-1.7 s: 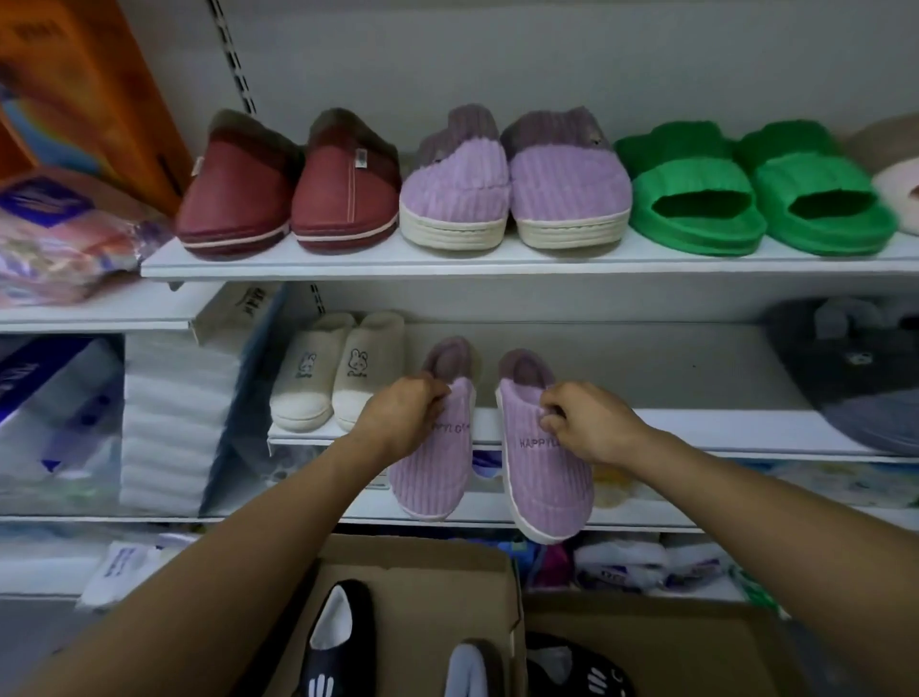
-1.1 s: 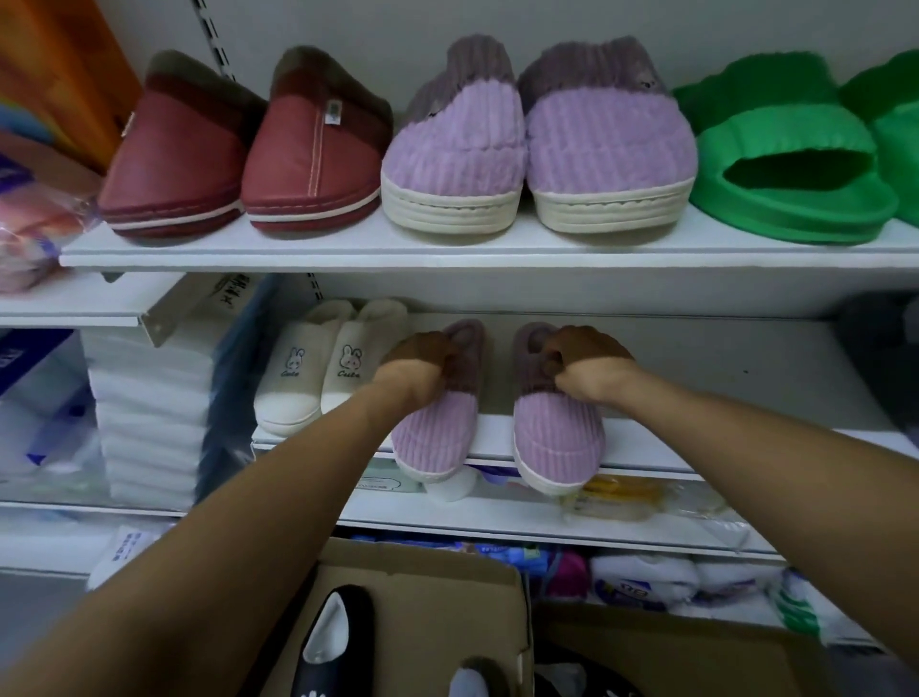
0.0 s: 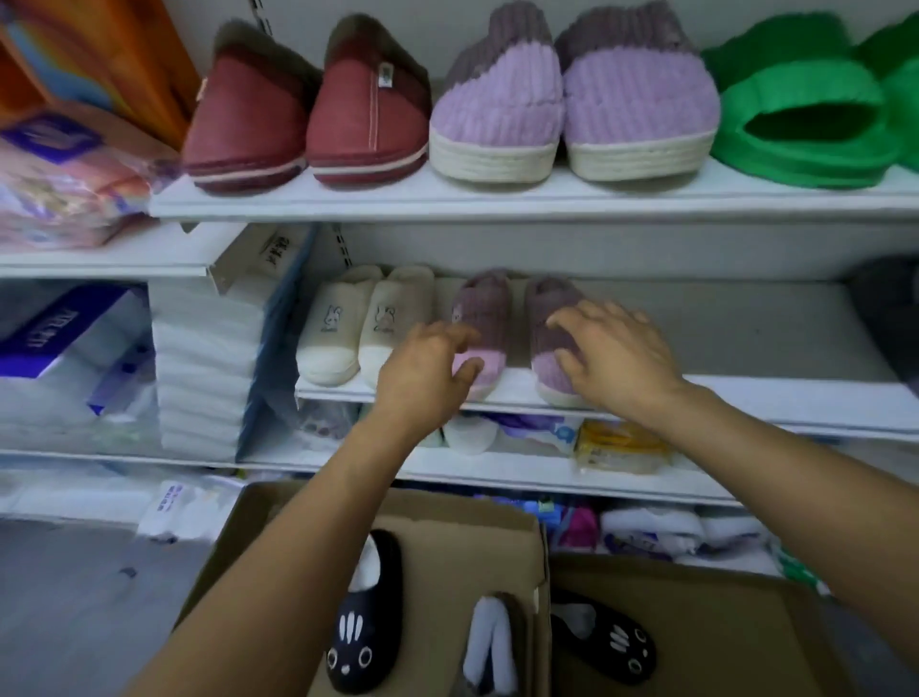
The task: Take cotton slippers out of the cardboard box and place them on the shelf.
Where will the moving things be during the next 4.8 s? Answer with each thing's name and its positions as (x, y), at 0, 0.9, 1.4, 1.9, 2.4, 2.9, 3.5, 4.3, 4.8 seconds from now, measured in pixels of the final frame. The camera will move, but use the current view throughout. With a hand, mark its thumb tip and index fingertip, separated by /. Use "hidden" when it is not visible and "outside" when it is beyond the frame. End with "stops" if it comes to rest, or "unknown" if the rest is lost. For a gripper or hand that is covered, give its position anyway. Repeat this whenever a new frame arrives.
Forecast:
black cat-face slipper: (366, 615) (366, 615) (367, 609) (370, 604) (464, 610) (670, 658) (689, 667) (690, 670) (727, 676)
black cat-face slipper: (603, 635) (603, 635) (603, 635) (603, 635) (603, 635) (603, 635) (603, 635) (608, 644) (655, 666)
left hand: (479, 356)/(477, 332) (420, 693)/(417, 677) (348, 616)/(354, 581) (362, 614)/(362, 596) (452, 602)/(454, 604) (685, 661)/(682, 665) (703, 673)/(700, 665) (609, 630)/(602, 626) (661, 673)/(662, 661)
right hand: (558, 350)/(551, 318) (518, 646)/(512, 640) (482, 627)/(478, 608) (467, 622)/(463, 612) (536, 584)/(521, 569) (723, 629)/(705, 619) outside/(741, 679) (697, 674)/(694, 667) (745, 686)/(758, 687)

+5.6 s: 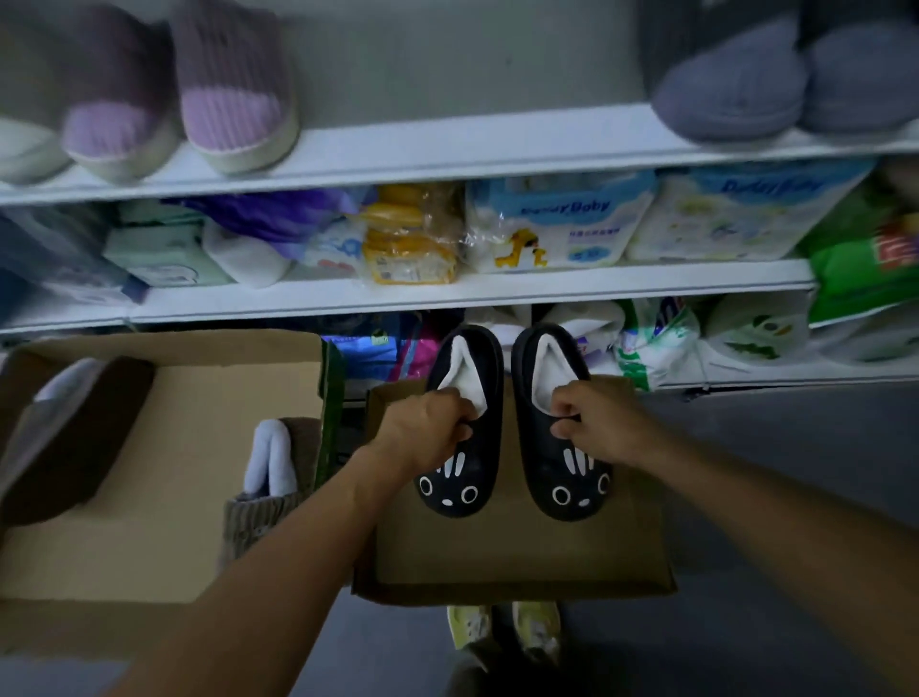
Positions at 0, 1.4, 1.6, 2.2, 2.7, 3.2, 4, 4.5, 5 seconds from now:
black cat-face slipper: (559, 421) (490, 126) (487, 123) (470, 72) (465, 45) (472, 62) stops
black cat-face slipper: (462, 420) (373, 130) (376, 129) (371, 82) (358, 62) (360, 73) stops
brown fleece-lined slipper: (69, 435) (69, 435) (69, 435) (69, 435) (69, 435) (69, 435) (58, 432) (136, 436) (159, 440)
brown fleece-lined slipper: (267, 496) hidden hidden hidden hidden hidden (260, 517) (295, 514) (298, 514)
left hand: (469, 422)/(475, 406) (391, 254)/(397, 84) (376, 223)/(390, 70) (382, 154)/(374, 8) (365, 124)/(338, 37) (263, 394)/(257, 358) outside (88, 496)/(103, 480) (103, 442)/(118, 420)
right hand: (556, 426)/(573, 428) (473, 236)/(425, 97) (490, 207)/(434, 93) (469, 145)/(425, 37) (440, 90)/(430, 7) (331, 314)/(320, 300) (178, 437)/(194, 439) (211, 483)/(237, 484) (211, 527)/(234, 520)

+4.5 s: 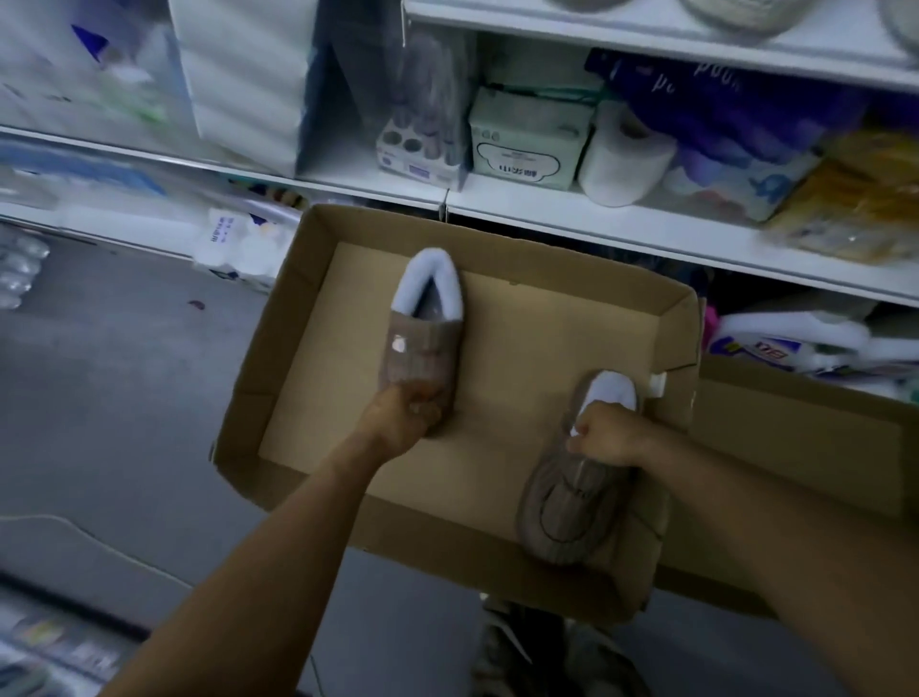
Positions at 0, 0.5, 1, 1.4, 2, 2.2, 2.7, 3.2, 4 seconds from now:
brown fleece-lined slipper: (422, 341) (424, 345) (486, 396) (542, 399) outside outside outside outside outside
brown fleece-lined slipper: (580, 471) (580, 472) (588, 415) (671, 418) outside outside hidden hidden hidden
left hand: (435, 410)/(434, 392) (422, 346)/(428, 324) (490, 381)/(498, 368) (572, 380)/(574, 388) outside unknown
right hand: (571, 437)/(585, 441) (565, 484)/(595, 484) (585, 419)/(589, 426) (714, 412)/(753, 428) unknown

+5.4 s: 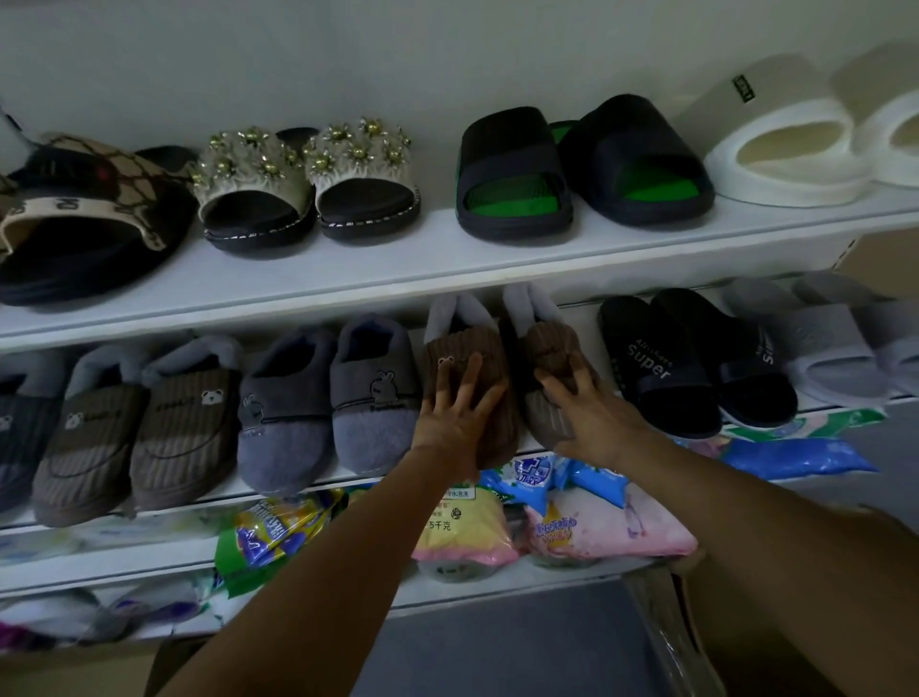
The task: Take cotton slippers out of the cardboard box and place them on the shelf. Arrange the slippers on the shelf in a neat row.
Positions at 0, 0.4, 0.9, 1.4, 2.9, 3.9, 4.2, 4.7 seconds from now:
brown fleece-lined slipper: (549, 366) (551, 371) (563, 378) stops
cream slide sandal: (883, 115) (883, 115) (883, 115) (883, 115) outside (917, 117) outside outside
left hand: (481, 474)/(501, 377) (497, 415)/(496, 369) (739, 347)/(731, 282) outside (900, 184)/(858, 137) (894, 196)/(871, 170) (799, 240)/(778, 184) (560, 222)/(546, 196)
right hand: (554, 446)/(538, 368) (583, 409)/(576, 368) (879, 332)/(868, 274) outside outside outside outside/(903, 166) (657, 212)/(647, 189)

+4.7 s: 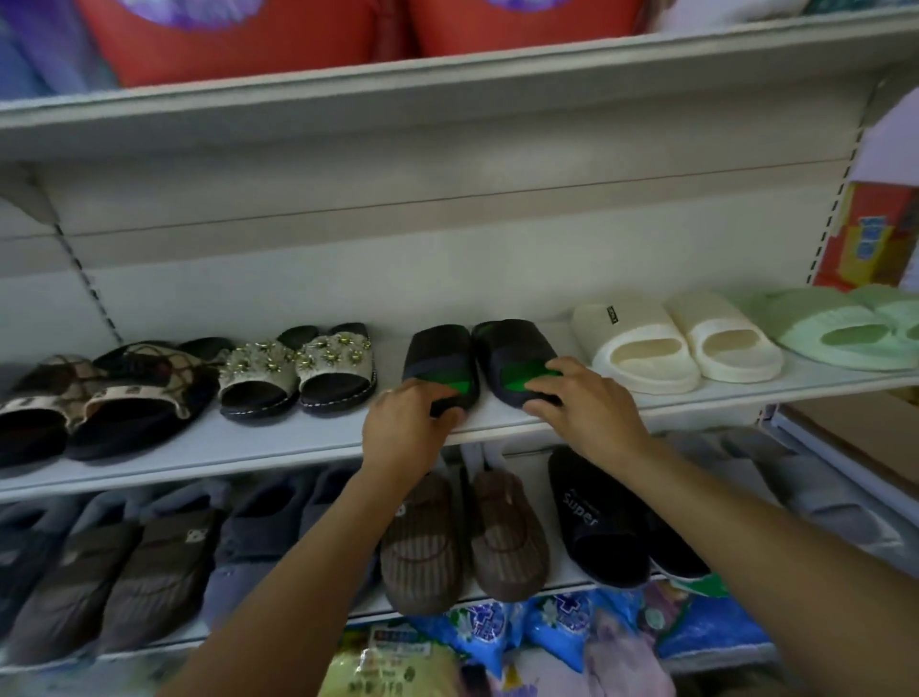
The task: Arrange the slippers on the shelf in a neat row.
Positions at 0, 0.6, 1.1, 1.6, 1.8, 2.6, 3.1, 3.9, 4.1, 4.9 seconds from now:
beige patterned black slide sandal: (40, 412) (40, 412) (40, 412) (40, 412) (40, 412) (44, 436) (93, 414) (53, 412) (49, 407) (68, 403)
beige patterned black slide sandal: (144, 398) (144, 398) (144, 398) (144, 398) (144, 398) (144, 398) (149, 404) (102, 408) (113, 400) (135, 398)
left hand: (458, 406)/(453, 386) (463, 407)/(461, 384) (289, 399)/(280, 362) (239, 396)/(261, 332) (239, 390)/(262, 334) (101, 387)/(119, 338) (47, 418)/(96, 357) outside/(20, 392) outside outside/(10, 450)
right hand: (526, 400)/(525, 382) (522, 392)/(519, 380) (381, 383)/(383, 361) (340, 385)/(328, 327) (345, 382)/(327, 330) (201, 359)/(189, 347) (130, 402)/(113, 360) (55, 413)/(61, 394) (92, 477)/(107, 460) (115, 468)/(104, 456)

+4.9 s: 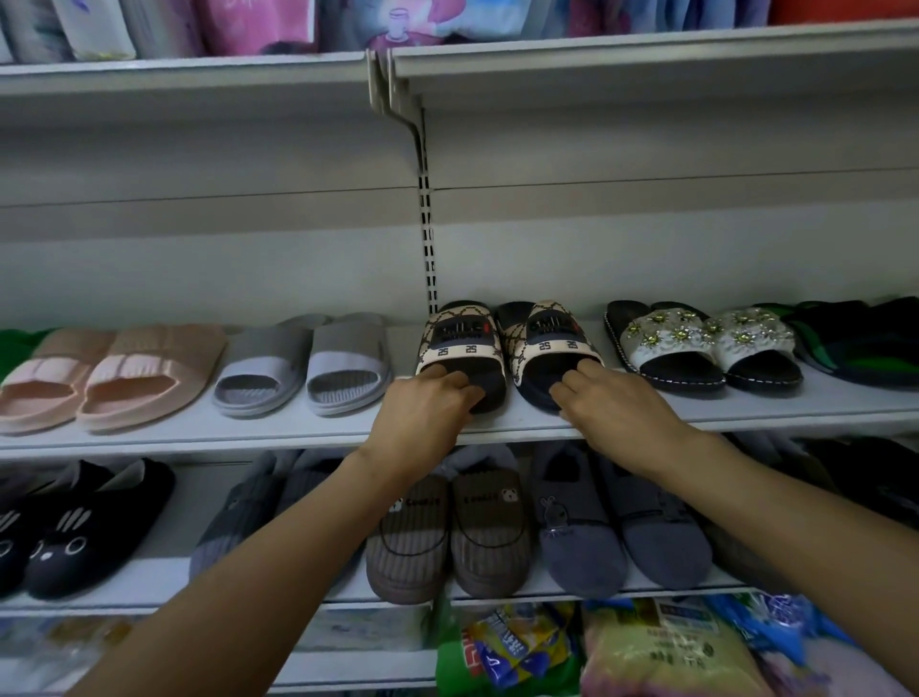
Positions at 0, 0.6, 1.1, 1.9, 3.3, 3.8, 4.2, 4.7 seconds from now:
light grey slide sandal: (349, 364) (349, 364) (349, 364) (333, 362) (309, 371) stops
pale pink slide sandal: (55, 379) (55, 379) (55, 379) (55, 379) (26, 371) (14, 374) (8, 376) outside
pale pink slide sandal: (151, 377) (151, 377) (151, 377) (151, 377) (117, 373) (95, 373) (80, 373) (28, 376)
left hand: (463, 409)/(475, 393) (475, 404)/(488, 379) (286, 424)/(294, 397) (246, 405)/(260, 395) (18, 423)/(37, 419) (12, 422)/(42, 412) (9, 415)/(49, 408) outside
right hand: (582, 418)/(570, 406) (576, 403)/(555, 393) (398, 431)/(391, 410) (336, 418)/(329, 408) (87, 422)/(111, 408) (87, 418)/(96, 389) (90, 415)/(88, 388) outside

